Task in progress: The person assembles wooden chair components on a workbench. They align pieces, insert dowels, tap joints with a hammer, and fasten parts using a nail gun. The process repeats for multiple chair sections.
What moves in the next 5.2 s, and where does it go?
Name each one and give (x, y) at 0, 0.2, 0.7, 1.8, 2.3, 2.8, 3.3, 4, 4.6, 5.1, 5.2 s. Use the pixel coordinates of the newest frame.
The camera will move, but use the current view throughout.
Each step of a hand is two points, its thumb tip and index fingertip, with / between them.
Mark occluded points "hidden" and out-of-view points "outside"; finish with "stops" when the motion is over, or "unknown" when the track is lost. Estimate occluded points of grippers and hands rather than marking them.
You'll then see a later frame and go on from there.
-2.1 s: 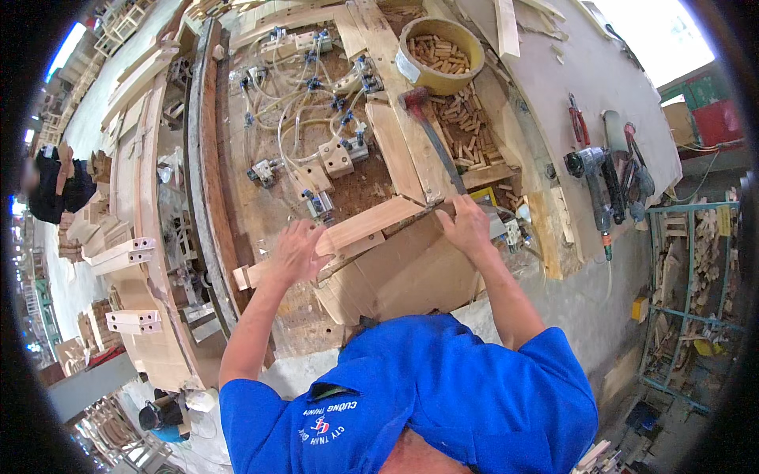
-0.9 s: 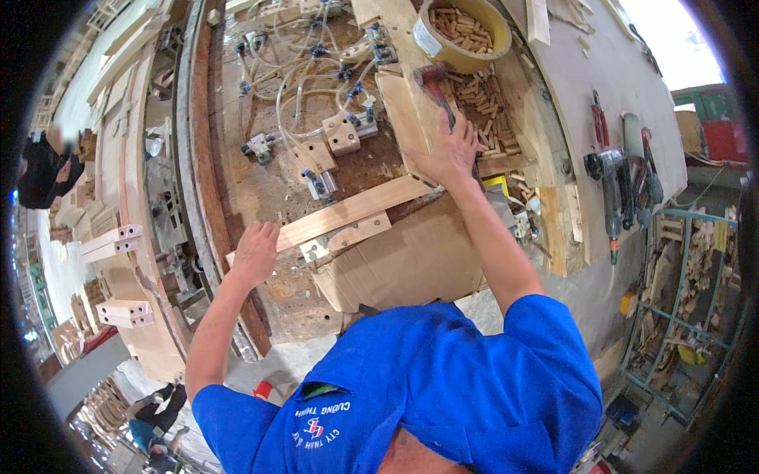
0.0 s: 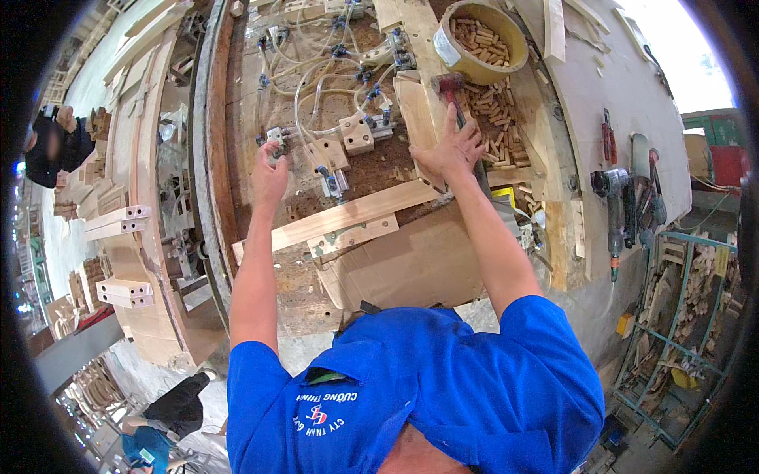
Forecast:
left hand: (284, 156)/(276, 141) (285, 157)/(274, 141) (284, 157)/(268, 137) (283, 150)/(262, 134) (280, 147)/(258, 129) (280, 147)/(266, 137) (267, 142)/(263, 137) (273, 141)/(270, 138) (268, 137)/(267, 135) (272, 145)/(269, 141) (270, 148)/(268, 145)
right hand: (417, 150)/(455, 102) (415, 148)/(455, 101) (505, 220)/(517, 211) (536, 237)/(535, 242) (537, 236)/(534, 245) (540, 236)/(536, 244) (537, 244)/(529, 248) (388, 234)/(399, 183) (389, 234)/(395, 184) stops

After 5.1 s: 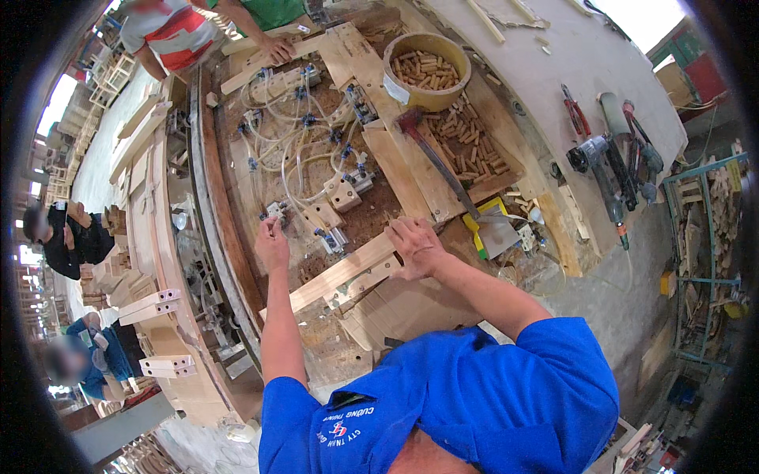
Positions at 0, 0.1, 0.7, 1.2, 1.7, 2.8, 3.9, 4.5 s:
red-headed hammer: (434, 158) (434, 158) (434, 158) (434, 158) (434, 158) (432, 156) (443, 215) (414, 218)
left hand: (276, 217)/(274, 215) (276, 220)/(273, 218) (281, 224)/(271, 217) (298, 271)/(292, 265) (317, 294)/(314, 289) (351, 307)/(348, 302) (369, 312)/(366, 306) (362, 317)/(360, 311)
right hand: (395, 275)/(389, 229) (394, 277)/(387, 231) (395, 276)/(388, 226) (457, 260)/(466, 240) (535, 244)/(537, 250) (447, 185)/(454, 172) (453, 231)/(462, 229) (436, 245)/(439, 247)

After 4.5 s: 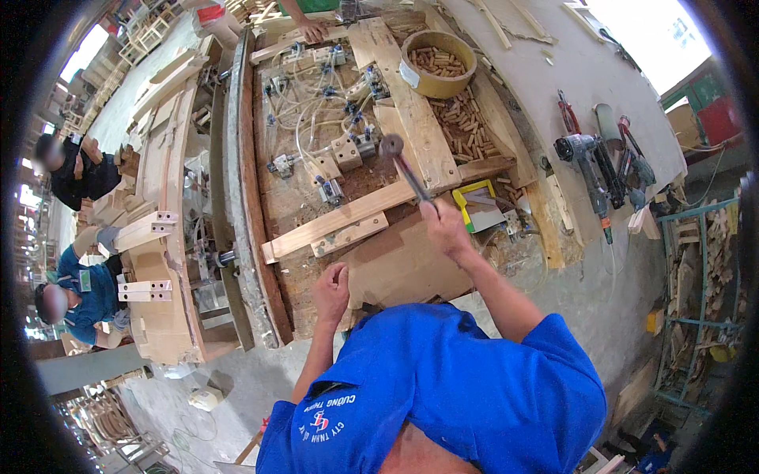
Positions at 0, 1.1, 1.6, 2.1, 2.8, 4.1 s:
red-headed hammer: (408, 175) (433, 130) stops
grey pneumatic nail gun: (588, 166) (587, 163) (609, 151) (492, 190) (457, 187) (461, 187)
left hand: (345, 269)/(343, 265) (362, 255)/(360, 251) (386, 253)/(384, 248) (458, 219)/(461, 217) (439, 211)/(446, 213) (435, 209)/(444, 210)
right hand: (424, 205)/(428, 211) (585, 183)/(602, 167) (596, 167)/(601, 151) (484, 182)/(480, 182) (437, 175)/(438, 185) (427, 176)/(432, 185)

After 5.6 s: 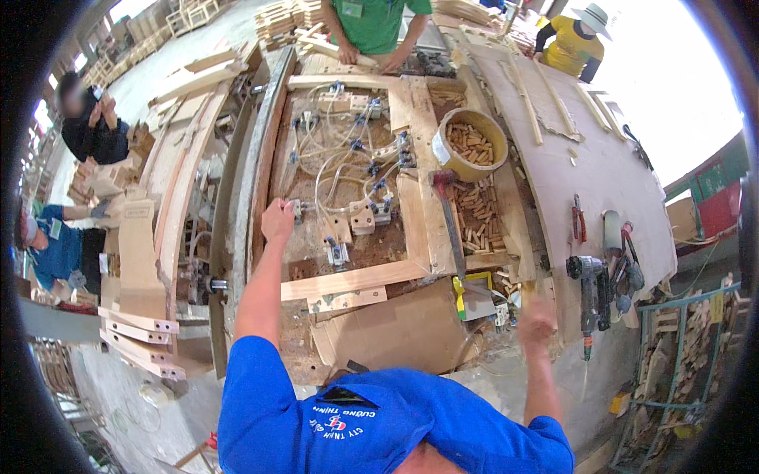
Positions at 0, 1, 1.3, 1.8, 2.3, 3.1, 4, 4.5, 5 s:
long mitred wooden rail: (350, 281) (354, 278) (351, 277) (352, 276) (352, 283) (558, 127) (545, 125) stops
short mitred wooden piece: (413, 222) (413, 222) (413, 222) (413, 222) (425, 223) (596, 79) (517, 59) stops
drilled mitred wooden piece: hidden hidden hidden hidden hidden hidden (144, 336) (144, 336) (166, 352)
drilled mitred wooden piece: hidden hidden hidden hidden hidden hidden (149, 317) (149, 317) (154, 334)
left hand: (293, 199)/(285, 205) (320, 263)/(311, 269) (321, 261)/(312, 267) (320, 257)/(310, 266) (306, 272)/(297, 280) (376, 246)/(379, 253) (326, 303)/(328, 302) (164, 343)/(163, 336) (160, 366)/(153, 346)
right hand: (526, 310)/(534, 299) (497, 337)/(514, 324) (496, 338)/(510, 324) (494, 336)/(510, 322) (488, 331)/(504, 314) (533, 184)/(544, 186) (538, 211)/(544, 201) (473, 311)/(474, 303) (411, 344)/(415, 332)

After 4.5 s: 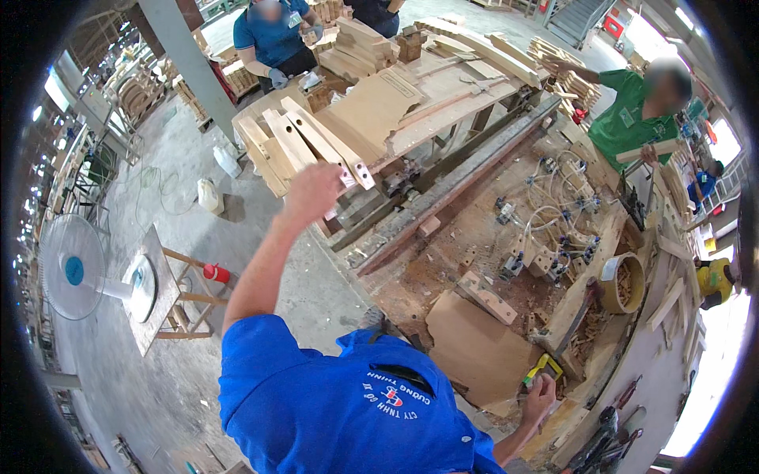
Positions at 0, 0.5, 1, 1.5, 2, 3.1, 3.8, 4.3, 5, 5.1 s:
drilled mitred wooden piece: (288, 142) (307, 186) (458, 332) (452, 328) (452, 330) (448, 326) (447, 330) (447, 331) (447, 330) (439, 332)
drilled mitred wooden piece: (314, 142) (314, 165) (456, 312) (450, 314) (453, 318) (451, 317) (449, 321) (450, 323) (451, 321) (443, 323)
small wooden dowel: hidden hidden hidden hidden (579, 332) (505, 357) stops
left hand: (337, 181)/(340, 176) (297, 190)/(318, 172) (456, 343)/(479, 329) (461, 341)/(480, 326) (461, 341)/(480, 327) (459, 340)/(481, 326) (456, 343)/(476, 328) (454, 348)/(473, 331) (454, 347)/(474, 333) (446, 343)/(470, 329)
right hand: (541, 376)/(544, 373) (497, 362)/(503, 356) (518, 385)/(522, 381) (572, 338)/(572, 338) (572, 339)/(571, 332) (496, 358)/(498, 359) (602, 301)/(601, 302) (617, 285)/(618, 277) stops

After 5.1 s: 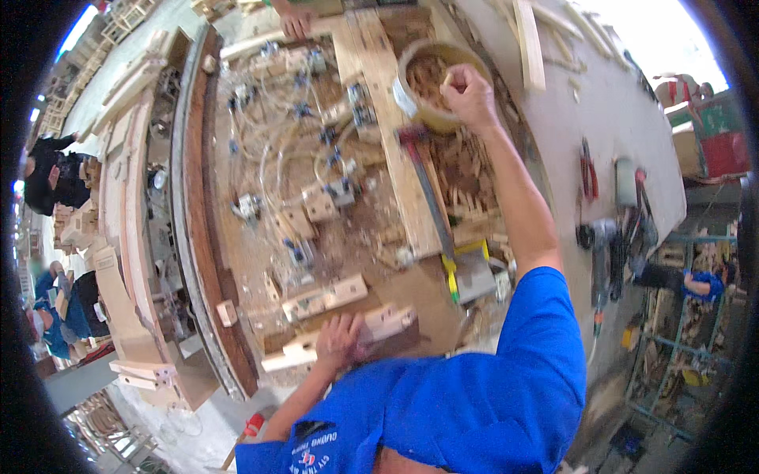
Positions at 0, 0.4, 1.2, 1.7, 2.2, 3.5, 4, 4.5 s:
drilled mitred wooden piece: (344, 344) (345, 334) (344, 335) (345, 336) (411, 299) (345, 461) (312, 445) (378, 339)
drilled mitred wooden piece: (338, 332) (338, 323) (338, 325) (338, 325) (393, 292) (252, 434) (244, 430) (196, 291)
small wooden dowel: (406, 320) (406, 320) (406, 320) (406, 320) (423, 283) hidden hidden hidden
small wooden dowel: (457, 88) (418, 310) (407, 310) (412, 310) (431, 268) hidden hidden hidden
left hand: (359, 343)/(358, 316) (363, 332)/(358, 310) (362, 334)/(359, 309) (360, 336)/(354, 314) (391, 333)/(382, 302) (278, 441)/(221, 425) (270, 440)/(215, 418) (239, 360)/(175, 380)
right hand: (441, 85)/(447, 75) (425, 308)/(425, 306) (407, 304)/(414, 304) (437, 292)/(441, 295) (387, 324)/(391, 279) (365, 461)/(368, 473) (345, 455)/(335, 457) (336, 302)/(389, 263)

